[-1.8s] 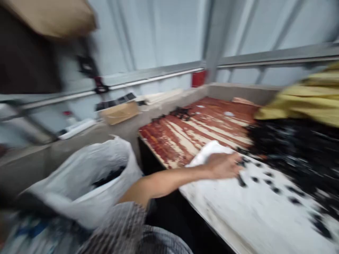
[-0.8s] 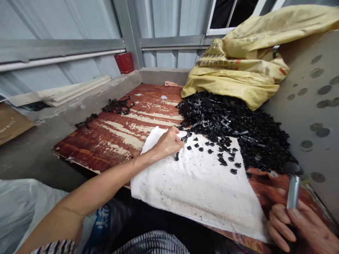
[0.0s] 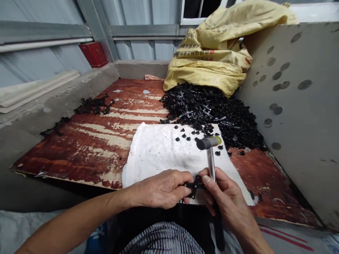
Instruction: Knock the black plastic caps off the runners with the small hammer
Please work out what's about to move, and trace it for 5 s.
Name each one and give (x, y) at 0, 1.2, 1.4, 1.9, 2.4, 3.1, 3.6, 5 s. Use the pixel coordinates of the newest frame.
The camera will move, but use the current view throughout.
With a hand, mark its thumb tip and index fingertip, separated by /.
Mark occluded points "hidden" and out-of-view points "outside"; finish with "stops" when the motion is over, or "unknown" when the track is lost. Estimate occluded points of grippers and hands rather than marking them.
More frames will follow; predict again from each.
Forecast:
small hammer with yellow tip: (213, 180) (210, 166) (209, 166) (209, 166) (209, 166) (209, 166) (208, 166) (201, 143)
black plastic cross-shaped runner: (195, 186) (170, 145) stops
left hand: (190, 192)/(193, 197) (173, 137)/(171, 143) (173, 137)/(171, 143) (173, 137)/(172, 144) (174, 138)/(172, 143) (174, 138)/(171, 143) (173, 138)/(168, 142) (172, 140)/(168, 144)
right hand: (202, 173)/(198, 176) (198, 157)/(200, 157) (198, 157)/(199, 158) (198, 158)/(199, 159) (198, 158)/(199, 159) (198, 159)/(199, 159) (199, 157)/(195, 158) (203, 150)/(193, 134)

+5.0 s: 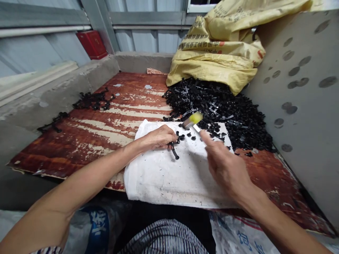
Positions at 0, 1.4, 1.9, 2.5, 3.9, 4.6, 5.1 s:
small hammer with yellow tip: (209, 144) (203, 136) (213, 149) (213, 160) (208, 147) (200, 139) (220, 149)
black plastic cross-shaped runner: (174, 144) (163, 141) (168, 129) (171, 130) (172, 130) (171, 130) (173, 136)
left hand: (177, 139)/(173, 143) (164, 138)/(161, 138) (169, 127)/(166, 126) (171, 127)/(168, 125) (172, 128)/(169, 125) (172, 129)/(169, 125) (177, 132)/(175, 133)
right hand: (211, 151)/(200, 133) (200, 135)/(194, 135) (206, 144)/(200, 145) (206, 156)/(203, 156) (205, 146)/(196, 137) (202, 144)/(189, 126) (215, 143)/(211, 128)

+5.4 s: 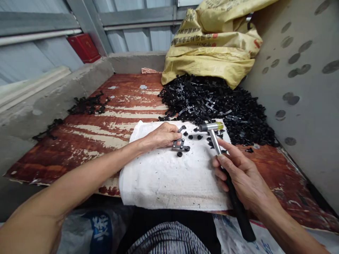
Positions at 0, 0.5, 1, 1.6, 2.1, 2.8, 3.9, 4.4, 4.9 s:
small hammer with yellow tip: (222, 163) (222, 162) (222, 162) (221, 160) (221, 160) (218, 143) (212, 146) (219, 155) (220, 163)
black plastic cross-shaped runner: (179, 143) (181, 144) (181, 145) (180, 144) (181, 145) (180, 146) hidden (189, 155) (184, 148)
right hand: (215, 153)/(215, 139) (215, 151)/(213, 139) (215, 152)/(213, 139) (216, 152)/(213, 138) (216, 151)/(214, 139) (213, 146)/(203, 125) (213, 147)/(202, 130) (207, 145)/(208, 148) (210, 152)/(211, 157)

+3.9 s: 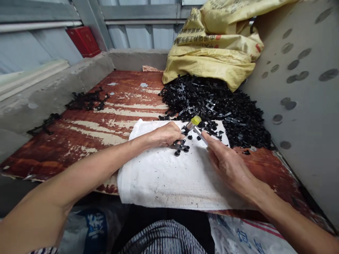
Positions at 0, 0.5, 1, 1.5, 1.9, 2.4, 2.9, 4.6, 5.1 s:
small hammer with yellow tip: (212, 147) (218, 157) (219, 164) (223, 165) (224, 164) (224, 165) (226, 146) hidden (230, 167)
black plastic cross-shaped runner: hidden (189, 155) (184, 149) (185, 146) (186, 146) (185, 147) (184, 145) hidden hidden
right hand: (212, 149)/(202, 131) (207, 146)/(208, 149) (210, 154)/(210, 158) (216, 154)/(217, 158) (216, 154)/(216, 157) (217, 154)/(215, 157) (223, 152)/(214, 130) unknown

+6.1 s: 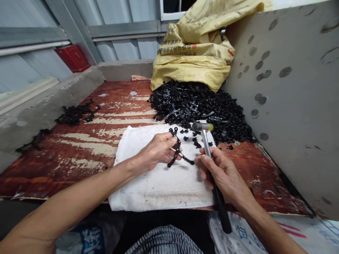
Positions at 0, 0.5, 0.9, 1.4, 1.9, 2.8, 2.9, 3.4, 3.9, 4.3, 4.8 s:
small hammer with yellow tip: (211, 165) (209, 161) (214, 169) (214, 168) (214, 166) (214, 148) (223, 147) (215, 151) (203, 153) (208, 150) (195, 146)
black plastic cross-shaped runner: (177, 150) (160, 150) (169, 146) (172, 146) (172, 146) (170, 145) (170, 145) (170, 146) (179, 160) (178, 152) (163, 149)
left hand: (179, 139)/(179, 145) (169, 143)/(169, 148) (175, 139)/(176, 145) (178, 140)/(178, 145) (178, 140)/(177, 145) (177, 141)/(173, 145) (177, 141)/(173, 146) (177, 142)/(174, 146) (184, 155)/(175, 161) (173, 148)/(170, 152) (165, 147)/(162, 145)
right hand: (201, 152)/(200, 154) (201, 157)/(195, 147) (206, 156)/(205, 148) (207, 156)/(205, 148) (207, 155)/(205, 148) (215, 154)/(202, 134) (218, 153)/(208, 130) (211, 157)/(200, 141) (188, 148)/(196, 152) (193, 142)/(200, 146) (183, 141)/(184, 142)

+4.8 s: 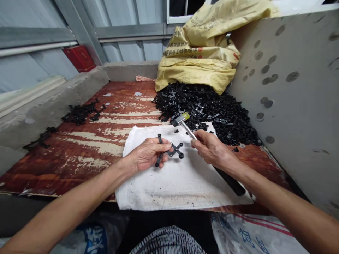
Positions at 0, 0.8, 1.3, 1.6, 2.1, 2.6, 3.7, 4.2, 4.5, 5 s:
small hammer with yellow tip: (202, 147) (199, 150) (206, 165) (207, 166) (206, 166) (206, 165) (199, 144) (215, 168) (222, 170) (223, 169)
black plastic cross-shaped runner: (171, 150) (164, 145) (163, 139) (163, 139) (164, 139) (164, 139) (164, 140) (171, 141) (182, 142) (182, 142)
left hand: (173, 147)/(170, 145) (166, 143)/(162, 143) (164, 137)/(160, 136) (164, 139)/(161, 136) (163, 139)/(162, 138) (164, 138)/(161, 136) (165, 139)/(161, 134) (175, 134)/(171, 137) (185, 135)/(184, 138) (185, 134)/(185, 138)
right hand: (191, 142)/(191, 143) (191, 144)/(188, 146) (195, 155)/(195, 154) (197, 157)/(200, 157) (198, 157)/(199, 158) (198, 157)/(199, 158) (199, 154)/(185, 135) (210, 157)/(207, 146) (218, 159)/(216, 150) (220, 159)/(216, 149)

